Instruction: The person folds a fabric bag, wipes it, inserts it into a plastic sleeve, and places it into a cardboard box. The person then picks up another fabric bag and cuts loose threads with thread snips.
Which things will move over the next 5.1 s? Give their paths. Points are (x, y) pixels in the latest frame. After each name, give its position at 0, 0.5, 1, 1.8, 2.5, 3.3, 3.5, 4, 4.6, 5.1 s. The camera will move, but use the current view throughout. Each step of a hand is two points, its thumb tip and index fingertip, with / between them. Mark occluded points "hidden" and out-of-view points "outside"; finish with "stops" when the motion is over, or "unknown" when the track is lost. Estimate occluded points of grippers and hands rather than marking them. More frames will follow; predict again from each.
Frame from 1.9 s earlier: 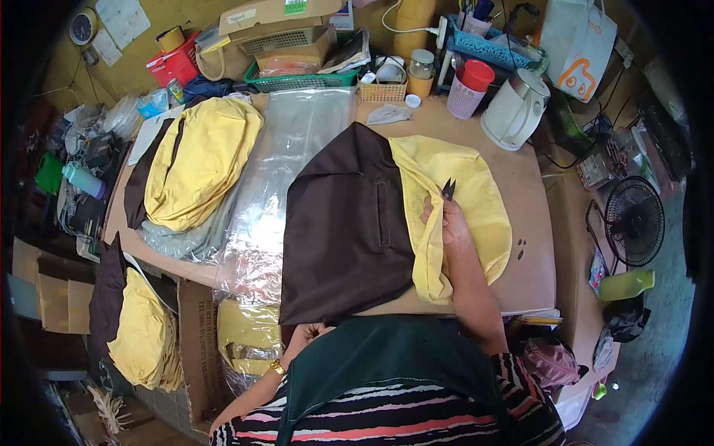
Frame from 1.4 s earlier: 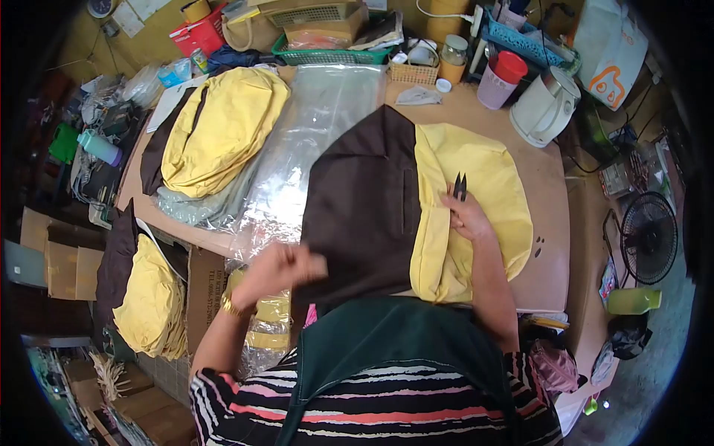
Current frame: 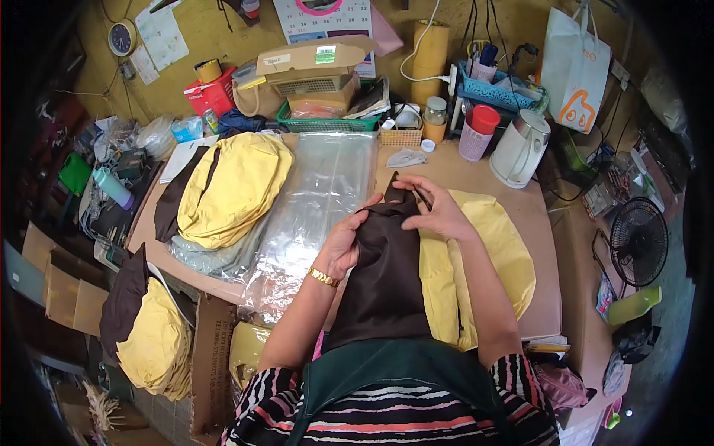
yellow and brown fabric bag: (424, 270) (409, 274) (406, 271) (406, 268) (400, 276) (401, 279) (400, 277) (408, 266) (421, 231) (442, 230)
black thread snips: (422, 197) (405, 188) (403, 198) (404, 201) (391, 205) (384, 204) (388, 205) (419, 190) (400, 239) (391, 217)
left hand: (371, 215)/(383, 195) (389, 226)/(384, 196) (340, 199)/(345, 191) (343, 190)/(349, 195) (353, 189)/(359, 198) (362, 194)/(366, 203) (361, 193)/(365, 201) (330, 189)/(336, 189) (355, 221)/(348, 232) (380, 223)/(374, 228)
right hand: (407, 208)/(401, 192) (384, 189)/(384, 184) (384, 208)/(390, 204) (390, 203)/(396, 193) (392, 213)/(400, 198) (390, 217)/(401, 208) (392, 210)/(404, 207) (397, 191)/(403, 197) (404, 236)/(400, 215) (386, 215)/(383, 206)

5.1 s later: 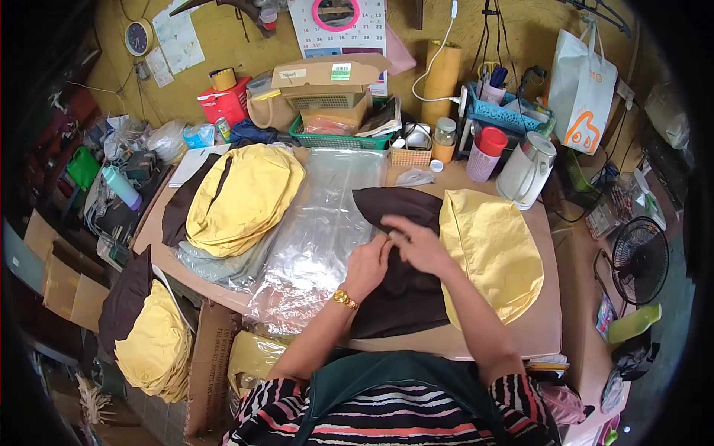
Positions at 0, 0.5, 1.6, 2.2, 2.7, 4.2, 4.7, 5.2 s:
yellow and brown fabric bag: (448, 250) (458, 254) (448, 250) (442, 244) (439, 252) (437, 248) (417, 254) (417, 254)
black thread snips: (399, 236) (430, 213) (408, 240) (382, 253) (379, 266) (414, 267) (360, 288) (364, 290)
left hand: (388, 242)/(382, 246) (371, 277)/(366, 279) (359, 281)/(354, 262) (343, 252)/(360, 260) (352, 262)/(361, 270) (343, 293)/(342, 301) (336, 283)/(344, 291) (331, 283)/(343, 291)
right hand: (394, 234)/(392, 225) (411, 207)/(413, 213) (389, 232)/(401, 239) (383, 260)/(392, 246) (381, 269)/(393, 266) (408, 267)/(413, 261) (365, 293)/(366, 284) (368, 291)/(371, 279)

